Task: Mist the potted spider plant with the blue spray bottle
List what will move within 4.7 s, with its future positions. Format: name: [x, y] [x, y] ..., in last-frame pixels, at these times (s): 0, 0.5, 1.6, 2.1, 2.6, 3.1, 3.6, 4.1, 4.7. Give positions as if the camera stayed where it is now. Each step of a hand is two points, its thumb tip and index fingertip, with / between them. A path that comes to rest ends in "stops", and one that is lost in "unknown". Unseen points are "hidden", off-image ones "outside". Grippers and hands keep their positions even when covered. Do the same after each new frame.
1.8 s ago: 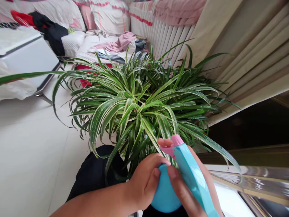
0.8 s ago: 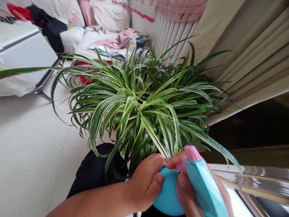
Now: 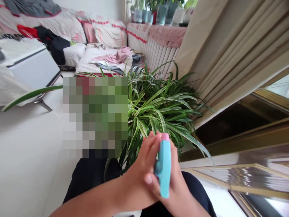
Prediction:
blue spray bottle with pink nozzle: [163, 168] [153, 200] [150, 165] [148, 170] [146, 168] [143, 167] [138, 172] [136, 160] [133, 155]
left hand: [169, 183]/[161, 136] [161, 166]/[154, 153] [159, 147]/[153, 142] [159, 147]/[154, 136] [157, 149]/[161, 137] [152, 143]/[156, 143] [150, 145]/[153, 147] [142, 136]/[147, 132] [137, 134]/[142, 124]
right hand: [148, 175]/[165, 133] [175, 190]/[190, 158] [165, 170]/[157, 160] [161, 174]/[162, 162] [158, 181]/[165, 168] [158, 179]/[160, 164] [159, 177]/[160, 163] [159, 177]/[159, 164] [156, 176]/[157, 163]

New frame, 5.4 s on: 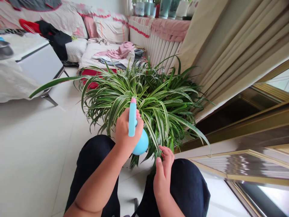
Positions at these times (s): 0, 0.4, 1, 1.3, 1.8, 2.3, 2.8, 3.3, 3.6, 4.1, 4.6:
blue spray bottle with pink nozzle: [138, 134] [135, 132] [134, 130] [134, 130] [133, 127] [139, 144] [141, 146] [148, 145] [150, 156] [169, 160] [170, 159]
left hand: [136, 117]/[139, 114] [136, 111]/[131, 109] [134, 110]/[131, 108] [132, 110]/[130, 108] [134, 113]/[132, 105] [147, 118]/[147, 119] [148, 120]/[149, 122] [158, 129]/[160, 124] [165, 134]/[164, 137] [181, 164]/[181, 137] [178, 154]/[179, 143]
right hand: [159, 157]/[159, 148] [159, 157]/[159, 148] [157, 156]/[156, 149] [156, 156]/[156, 149] [157, 156]/[156, 150] [157, 157]/[156, 149] [157, 156]/[156, 148] [157, 157]/[156, 149] [162, 162]/[157, 149] [137, 171]/[157, 153] [144, 171]/[172, 156]

